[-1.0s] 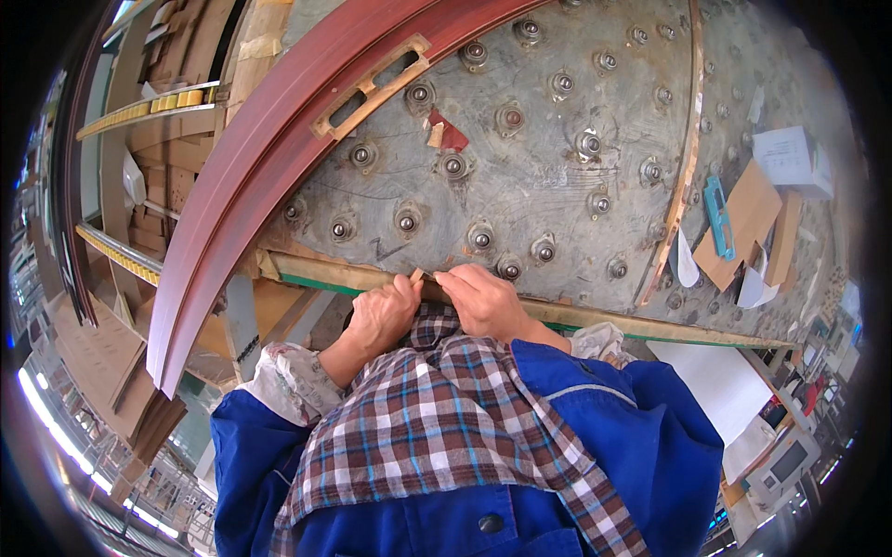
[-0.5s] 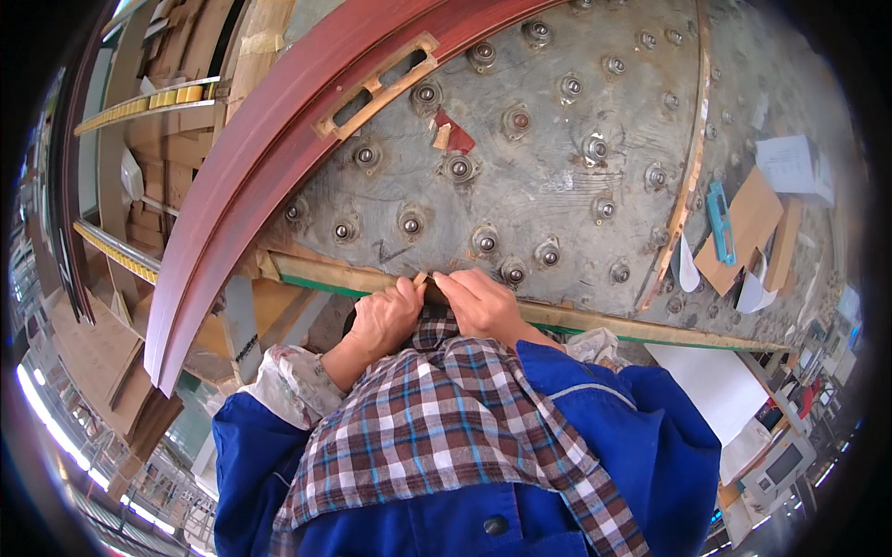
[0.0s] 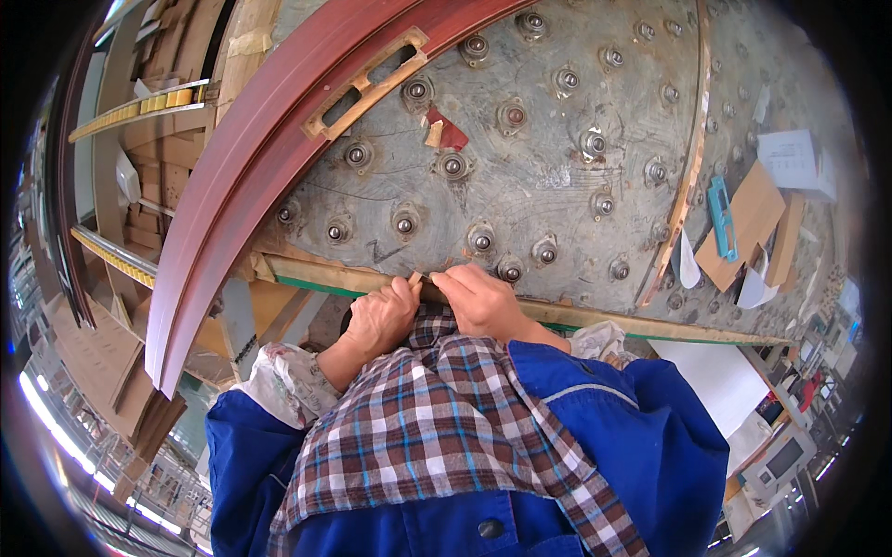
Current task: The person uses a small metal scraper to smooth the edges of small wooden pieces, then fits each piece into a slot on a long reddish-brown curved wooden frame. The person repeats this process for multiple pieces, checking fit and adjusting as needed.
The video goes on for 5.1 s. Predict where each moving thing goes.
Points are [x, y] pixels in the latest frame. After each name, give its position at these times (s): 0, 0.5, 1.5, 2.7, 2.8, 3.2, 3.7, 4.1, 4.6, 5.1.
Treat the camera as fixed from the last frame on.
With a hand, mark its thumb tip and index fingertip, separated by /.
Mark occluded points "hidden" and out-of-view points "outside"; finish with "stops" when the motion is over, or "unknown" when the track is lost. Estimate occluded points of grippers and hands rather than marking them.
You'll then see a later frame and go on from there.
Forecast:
small wooden strip: [415, 278] [418, 277] [698, 374] [550, 189] [557, 184] [568, 179] [583, 173] [594, 168] [603, 149] hidden
white sandpaper piece: [689, 262] [689, 262] [683, 257] [527, 176] [523, 176] [526, 176] [539, 166] [528, 172] stops
small metal scraper: [429, 280] [438, 275] hidden [465, 264] stops
left hand: [418, 286]/[396, 296] [419, 284]/[397, 295] [667, 247]/[692, 232] [505, 204]/[509, 174] [506, 205]/[508, 174] [510, 202]/[508, 176] [509, 196]/[508, 171] [516, 202]/[514, 176] [512, 195]/[508, 165] [513, 197]/[511, 169]
right hand: [453, 292]/[440, 275] [452, 289]/[443, 266] [696, 365]/[701, 358] [523, 168]/[527, 186] [532, 163]/[536, 184] [558, 154]/[556, 183] [541, 171]/[540, 197] [570, 125]/[566, 159] [582, 112]/[582, 147] [558, 148]/[555, 179]

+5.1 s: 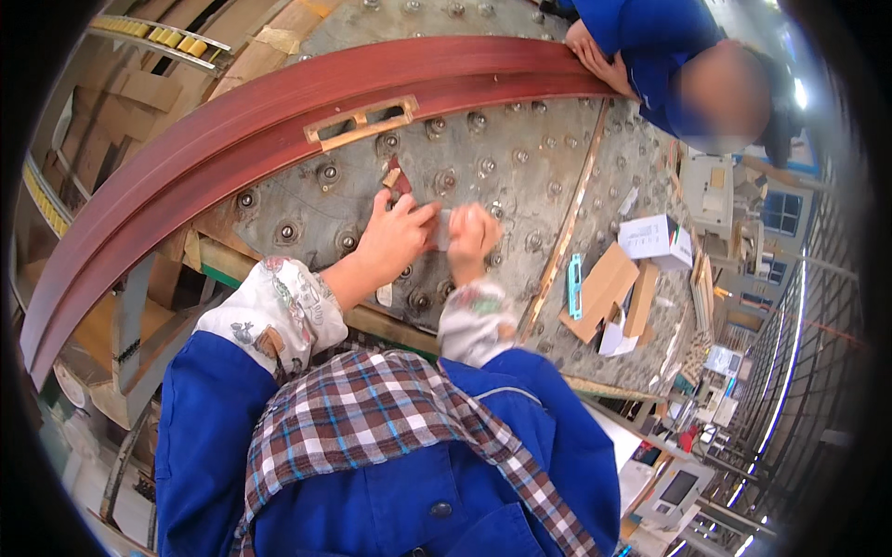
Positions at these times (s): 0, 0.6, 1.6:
right hand: [477, 211]/[467, 234] [482, 187]/[474, 213] [463, 226]/[453, 248]

